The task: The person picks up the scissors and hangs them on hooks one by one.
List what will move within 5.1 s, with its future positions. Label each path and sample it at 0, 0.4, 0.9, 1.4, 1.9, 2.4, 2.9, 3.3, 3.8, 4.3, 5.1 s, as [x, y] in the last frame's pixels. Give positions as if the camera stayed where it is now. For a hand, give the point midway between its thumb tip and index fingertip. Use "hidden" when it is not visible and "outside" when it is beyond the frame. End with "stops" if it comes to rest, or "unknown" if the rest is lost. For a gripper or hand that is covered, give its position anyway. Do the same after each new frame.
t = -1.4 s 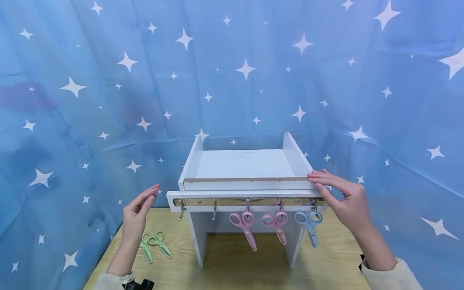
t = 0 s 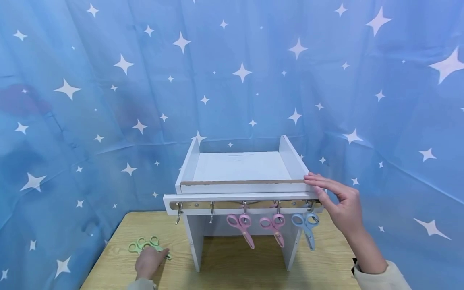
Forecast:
light green scissors: [157, 246] [156, 246] [158, 243] [159, 238] [155, 203] [142, 188] [165, 205] [198, 226] [206, 234] [207, 237] [211, 230]
left hand: [169, 259] [170, 260] [168, 262] [168, 254] [166, 221] [161, 213] [182, 233] [208, 252] [215, 261] [216, 260] [207, 256]

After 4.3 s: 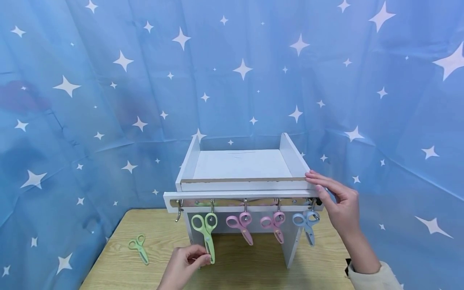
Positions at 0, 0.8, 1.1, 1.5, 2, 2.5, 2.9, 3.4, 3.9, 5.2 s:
light green scissors: [139, 248] [139, 248] [139, 248] [139, 248] [139, 248] [139, 248] [139, 245] [151, 241] [150, 240] hidden
left hand: [216, 258] [208, 254] [194, 251] [167, 241] [147, 249] [145, 259] [155, 260] [154, 264] [157, 254] unknown

